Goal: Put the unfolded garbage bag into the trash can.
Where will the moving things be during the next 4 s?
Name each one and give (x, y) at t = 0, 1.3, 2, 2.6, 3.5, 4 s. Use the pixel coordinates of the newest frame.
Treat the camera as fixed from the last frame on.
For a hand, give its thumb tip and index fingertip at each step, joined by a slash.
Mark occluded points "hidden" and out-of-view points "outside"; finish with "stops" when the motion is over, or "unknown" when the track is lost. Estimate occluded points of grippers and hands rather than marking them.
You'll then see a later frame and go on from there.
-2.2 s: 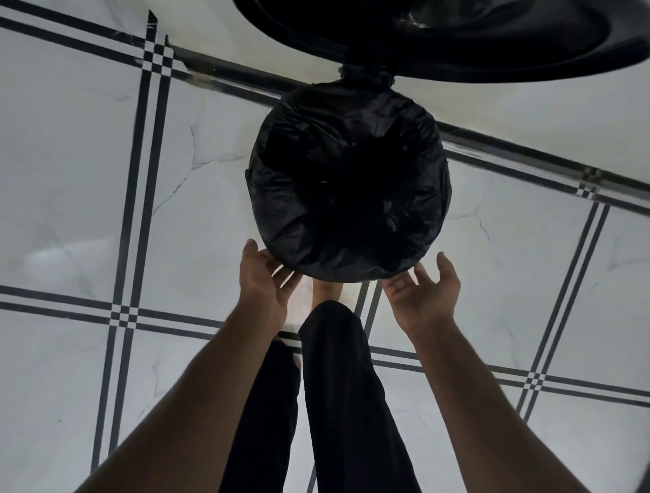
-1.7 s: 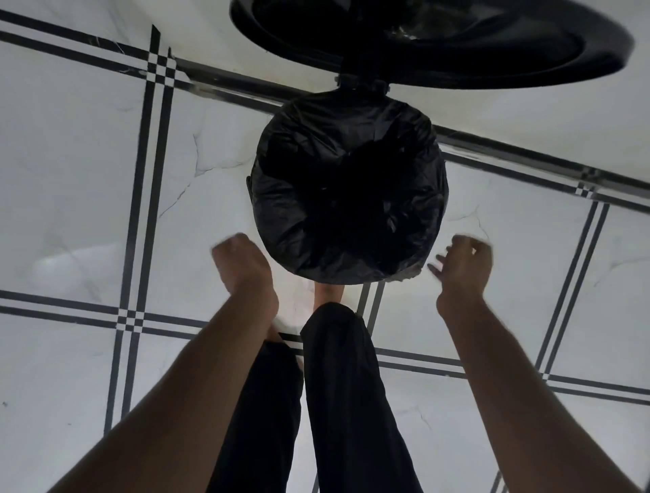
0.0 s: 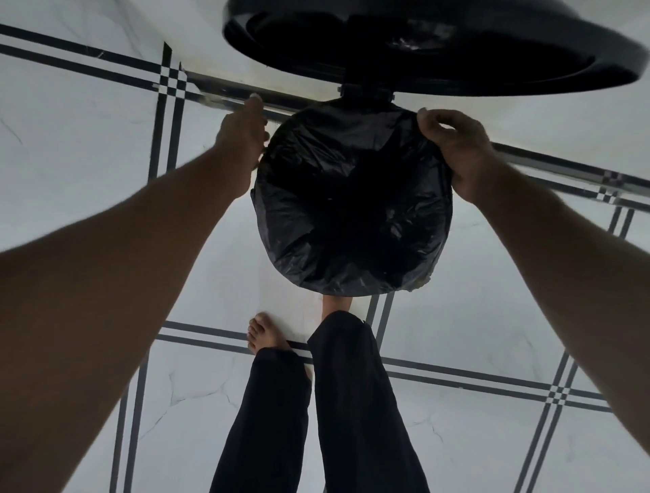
left hand: (253, 109)/(271, 128) (250, 245)/(281, 250) (244, 233)/(275, 243) (238, 219)/(247, 226) (246, 134)/(281, 163) (252, 202)/(252, 206)
right hand: (413, 112)/(419, 121) (428, 253)/(414, 250) (451, 239)/(425, 242) (514, 229)/(449, 230) (463, 156)/(430, 182) (336, 208)/(327, 201)

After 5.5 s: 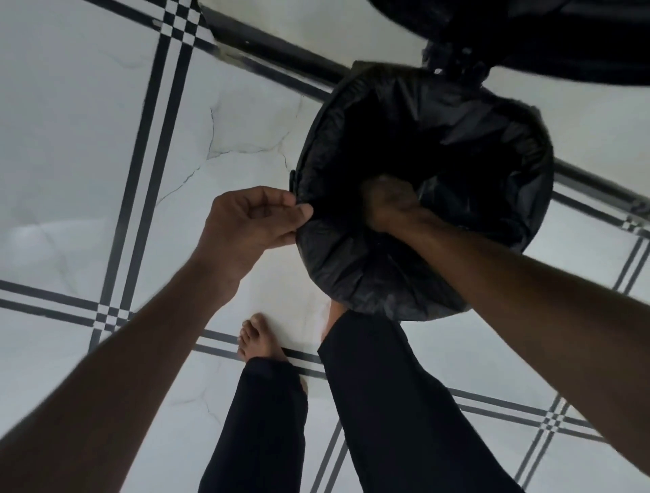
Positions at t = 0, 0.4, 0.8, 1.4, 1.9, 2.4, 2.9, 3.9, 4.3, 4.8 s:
black garbage bag: (422, 189) (419, 191) (415, 196) (419, 199) (414, 204) (406, 196) (406, 199) (400, 199) (416, 198) (413, 199)
left hand: (309, 213)/(301, 207) (308, 214)/(299, 207) (313, 216)/(298, 206) (421, 125)/(404, 64) (441, 137)/(407, 93) (364, 57)/(354, 58) (313, 124)/(344, 116) (268, 118)/(277, 119) (291, 176)/(296, 195) (280, 194)/(307, 204)
right hand: (364, 207)/(365, 198) (376, 171)/(380, 166) (330, 236)/(333, 219) (469, 130)/(484, 93) (483, 92)/(472, 108) (505, 110)/(487, 101) (492, 117)/(479, 110) (554, 185)/(542, 184) (545, 245)/(528, 239) (540, 255)/(498, 246)

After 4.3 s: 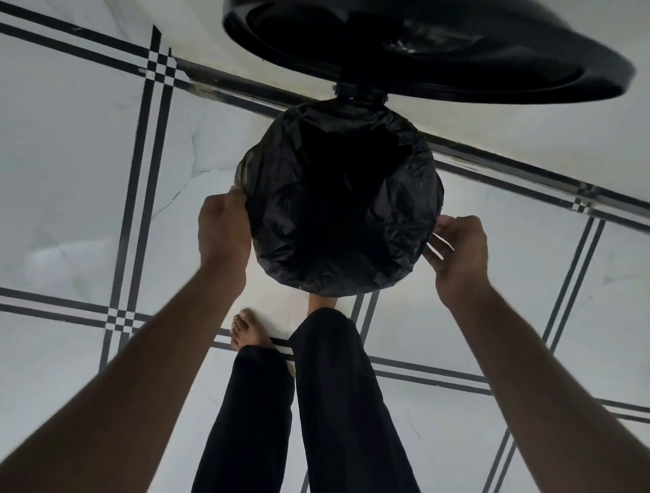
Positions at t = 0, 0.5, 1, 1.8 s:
left hand: (237, 188)/(244, 202) (232, 203)/(258, 208) (233, 247)/(275, 256) (205, 224)/(219, 218)
right hand: (449, 227)/(436, 223) (446, 234)/(418, 230) (415, 271)/(383, 271) (478, 240)/(476, 231)

